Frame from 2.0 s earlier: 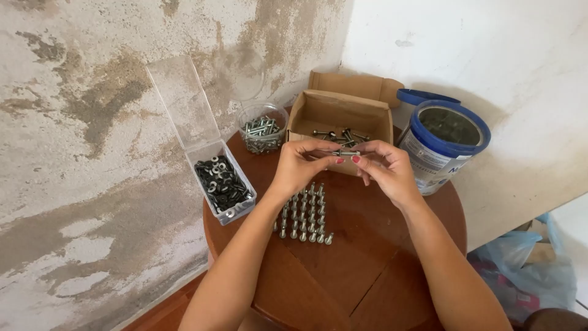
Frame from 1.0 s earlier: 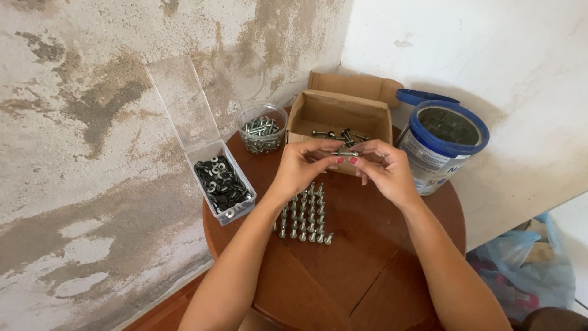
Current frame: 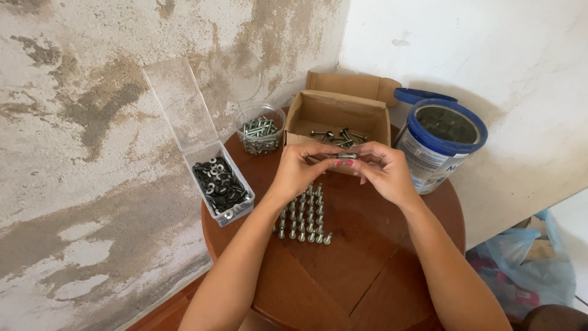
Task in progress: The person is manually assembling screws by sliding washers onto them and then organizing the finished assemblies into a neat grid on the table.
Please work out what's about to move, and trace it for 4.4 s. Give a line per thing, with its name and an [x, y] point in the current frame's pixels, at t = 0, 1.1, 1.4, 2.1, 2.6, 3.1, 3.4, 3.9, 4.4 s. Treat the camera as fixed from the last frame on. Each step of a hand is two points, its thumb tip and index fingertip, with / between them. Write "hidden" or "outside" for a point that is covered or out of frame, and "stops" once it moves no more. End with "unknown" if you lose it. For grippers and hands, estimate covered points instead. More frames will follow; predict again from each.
right hand: [351, 162]/[352, 152] [352, 160]/[351, 155] [355, 152]/[348, 169] [353, 157]/[350, 159] [352, 156]/[349, 156] [351, 156]/[347, 164] [354, 149]/[350, 170] [352, 158]/[349, 156] [353, 151]/[346, 161]

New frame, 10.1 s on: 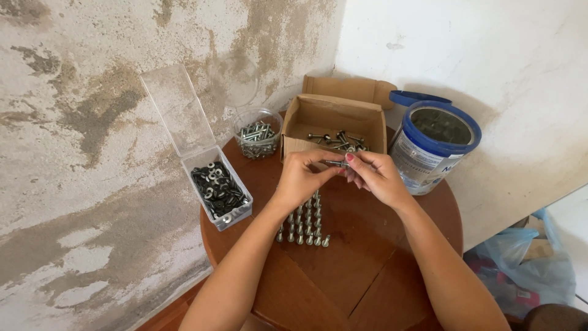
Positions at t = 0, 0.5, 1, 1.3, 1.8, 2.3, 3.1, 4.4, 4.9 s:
silver screw with washer: [336, 164] [333, 161] [335, 160] [334, 162] [334, 161] [336, 163] [325, 162] [342, 166] [346, 170]
left hand: [343, 171]/[346, 159] [342, 169]/[345, 157] [341, 168]/[342, 154] [343, 168]/[345, 156] [342, 168]/[345, 155] [345, 169]/[347, 157] [334, 167]/[333, 158] [347, 173]/[351, 164] [350, 180]/[350, 162]
right hand: [349, 156]/[340, 165] [346, 159]/[344, 164] [345, 165]/[343, 159] [346, 161]/[341, 166] [348, 161]/[343, 160] [348, 160]/[343, 166] [333, 161]/[329, 158] [345, 171]/[345, 169] [352, 159]/[350, 182]

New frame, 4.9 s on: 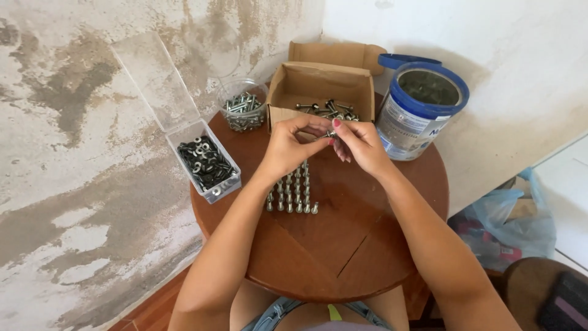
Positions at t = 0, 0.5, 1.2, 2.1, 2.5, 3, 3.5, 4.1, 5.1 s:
silver screw with washer: [329, 133] [322, 121] [327, 125] [325, 126] [330, 129] [324, 128] [323, 128] [326, 121] hidden
left hand: [333, 143]/[332, 124] [320, 120]/[314, 94] [328, 128]/[326, 104] [326, 125]/[325, 109] [330, 128]/[329, 111] [327, 124]/[325, 110] [325, 124]/[324, 109] [324, 121]/[318, 102] [319, 211]/[325, 206]
right hand: [334, 122]/[334, 146] [328, 131]/[323, 130] [325, 137]/[324, 133] [326, 135]/[320, 133] [320, 142]/[323, 135] [324, 135]/[318, 130] [321, 136]/[314, 132] [330, 127]/[325, 127] [352, 110]/[350, 103]

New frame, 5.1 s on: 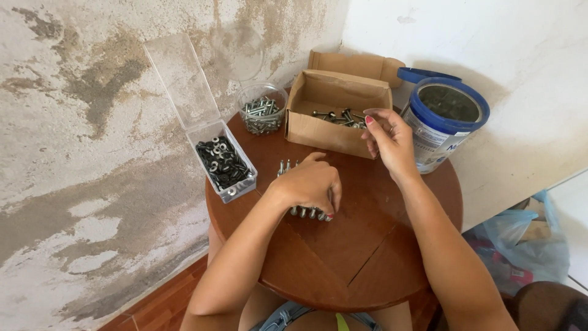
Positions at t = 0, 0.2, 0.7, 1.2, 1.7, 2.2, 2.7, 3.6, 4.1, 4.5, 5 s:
silver hex-head screw: [329, 215] [329, 215] [328, 215] [354, 152] [345, 133] [343, 131] [339, 134] [354, 119] [351, 122] [352, 125] [352, 129]
metal and black rubber washer: hidden hidden hidden hidden hidden hidden hidden [327, 107] [333, 112] [339, 117] [343, 121]
left hand: [331, 215]/[338, 211] [336, 212]/[341, 210] [332, 213]/[341, 211] [356, 147]/[351, 136] [339, 127]/[333, 118] [254, 139]/[252, 135] [223, 170]/[225, 159] [323, 107]/[321, 101] [331, 114]/[333, 110] [338, 120]/[342, 114] [341, 123]/[343, 113]
right hand: [370, 119]/[367, 112] [369, 119]/[367, 111] [366, 120]/[364, 113] [359, 127]/[353, 127] [358, 134]/[351, 131] [355, 133]/[350, 127] [352, 135]/[347, 130] [367, 124]/[363, 117] [357, 133]/[359, 125] [355, 134]/[363, 122] [363, 132]/[354, 131]

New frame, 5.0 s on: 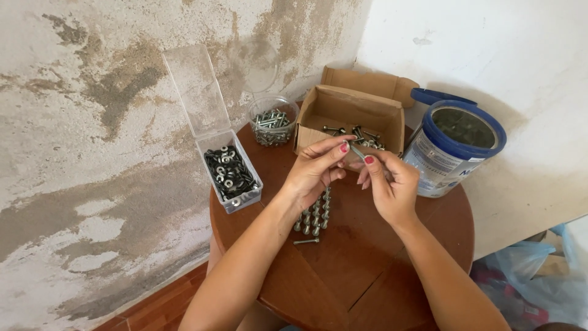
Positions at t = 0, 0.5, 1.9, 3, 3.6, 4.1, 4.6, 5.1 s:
metal and black rubber washer: [349, 143] [349, 144] [347, 150] [348, 154] [348, 151] [354, 154] [352, 154] [355, 158]
left hand: [347, 146]/[350, 136] [349, 147]/[344, 133] [350, 159]/[350, 143] [350, 160]/[354, 144] [349, 158]/[353, 143] [354, 160]/[358, 145] [353, 159]/[355, 143] [356, 164]/[359, 149]
right hand: [369, 157]/[360, 155] [365, 154]/[368, 145] [364, 154]/[366, 144] [366, 152]/[361, 158] [363, 158]/[364, 146] [370, 149]/[361, 155] [365, 156]/[365, 152] [373, 143]/[363, 169]

